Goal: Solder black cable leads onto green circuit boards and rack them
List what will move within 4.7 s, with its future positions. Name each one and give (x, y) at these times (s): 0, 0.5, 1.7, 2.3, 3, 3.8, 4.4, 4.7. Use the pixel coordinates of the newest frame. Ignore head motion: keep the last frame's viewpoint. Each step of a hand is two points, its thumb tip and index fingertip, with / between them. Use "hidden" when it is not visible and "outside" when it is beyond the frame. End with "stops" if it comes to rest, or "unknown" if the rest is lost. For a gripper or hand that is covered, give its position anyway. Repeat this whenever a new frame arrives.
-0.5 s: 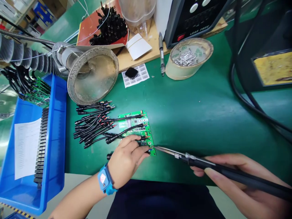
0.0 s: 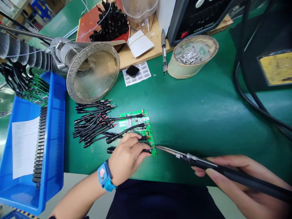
soldering iron: (212, 167) hidden (218, 163) outside outside outside stops
green circuit board with black leads attached: (137, 132) (137, 132) (137, 132) (133, 131) (162, 147) (157, 146) (159, 145) (155, 146)
left hand: (150, 154)/(151, 149) (151, 152)/(152, 147) (149, 152)/(151, 147) (144, 150)/(148, 145) (149, 144)/(154, 132) (140, 137)/(157, 128) (140, 140)/(147, 118) (177, 96)/(180, 91)

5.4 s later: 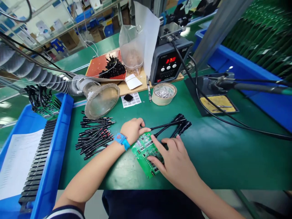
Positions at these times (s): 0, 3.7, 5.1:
right hand: (150, 156)/(152, 137) outside (156, 168)/(162, 128)

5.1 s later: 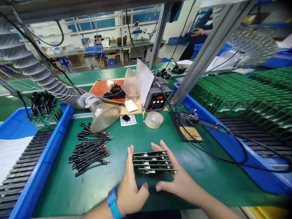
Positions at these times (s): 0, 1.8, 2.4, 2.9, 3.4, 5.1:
green circuit board: (153, 171) (130, 172) (141, 170) stops
green circuit board: (153, 167) hidden (168, 174) (169, 163) (163, 180) (140, 152)
green circuit board: (152, 162) hidden (192, 169) (213, 184) (192, 170) hidden
green circuit board: (151, 158) hidden (194, 165) (218, 180) (195, 167) hidden
green circuit board: (151, 154) hidden (199, 164) (223, 181) (198, 167) hidden
left hand: (144, 184)/(131, 150) (127, 171)/(126, 160) (155, 174)/(156, 160) (166, 159)/(158, 153) (154, 178)/(156, 164) (121, 140)/(154, 142)

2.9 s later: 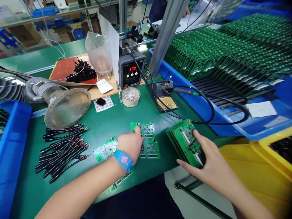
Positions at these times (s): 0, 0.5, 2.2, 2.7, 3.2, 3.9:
green circuit board: (111, 159) (111, 159) (111, 159) (111, 159) (111, 159) (103, 172)
green circuit board: (147, 140) (142, 159) (119, 141) (137, 154) (140, 154) (142, 157)
green circuit board: (183, 148) (166, 141) hidden (158, 142) (163, 143) (163, 143)
green circuit board: (187, 145) (169, 139) hidden (164, 139) (185, 134) (185, 134)
green circuit board: (191, 142) (171, 136) hidden (168, 136) (191, 130) (116, 120)
left hand: (144, 137)/(137, 133) (134, 159)/(135, 145) (84, 138)/(127, 127) (139, 179)/(144, 146) (148, 189)/(143, 148) (136, 191)/(129, 159)
right hand: (178, 156)/(194, 129) (162, 150)/(172, 126) unknown

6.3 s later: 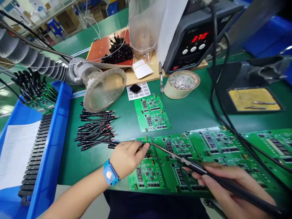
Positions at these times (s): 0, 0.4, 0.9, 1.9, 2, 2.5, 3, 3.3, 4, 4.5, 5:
soldering iron: (203, 172) (198, 171) (196, 170) (193, 170) (193, 171) (194, 170) (197, 170) (194, 168) (192, 167) (196, 167) (191, 166)
small bunch of black cable leads: (127, 150) (129, 152) (129, 152) (130, 152) (130, 152) (131, 153) (131, 153) (131, 154) (134, 156) stops
right hand: (204, 178)/(208, 172) (200, 179)/(204, 173) (199, 178)/(203, 171) (194, 179)/(202, 178) (196, 178)/(201, 176) (197, 177)/(200, 179) (204, 178)/(210, 183) (196, 174)/(202, 175) (197, 176)/(203, 176) (200, 176)/(206, 179) (196, 175)/(201, 178)

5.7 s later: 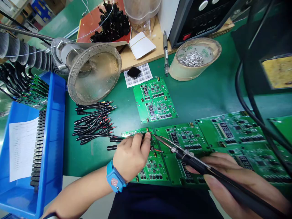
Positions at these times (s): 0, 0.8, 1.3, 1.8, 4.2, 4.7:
soldering iron: (200, 165) (203, 168) (192, 174) hidden (217, 189) (220, 195)
green circuit board: (148, 160) (148, 160) (148, 160) (148, 160) (142, 157) (143, 155)
black cable lead: (130, 138) (131, 138) (130, 137) (131, 137) (123, 142) (123, 142)
small bunch of black cable leads: (130, 148) (131, 148) (131, 148) (131, 149) (121, 164) (127, 164)
left hand: (142, 141)/(149, 133) (142, 141)/(149, 134) (143, 141)/(150, 133) (145, 143)/(150, 134) (139, 163)/(140, 144) (143, 164)/(143, 147)
right hand: (203, 176)/(204, 175) (207, 176)/(198, 175) (191, 178)/(195, 188) unknown

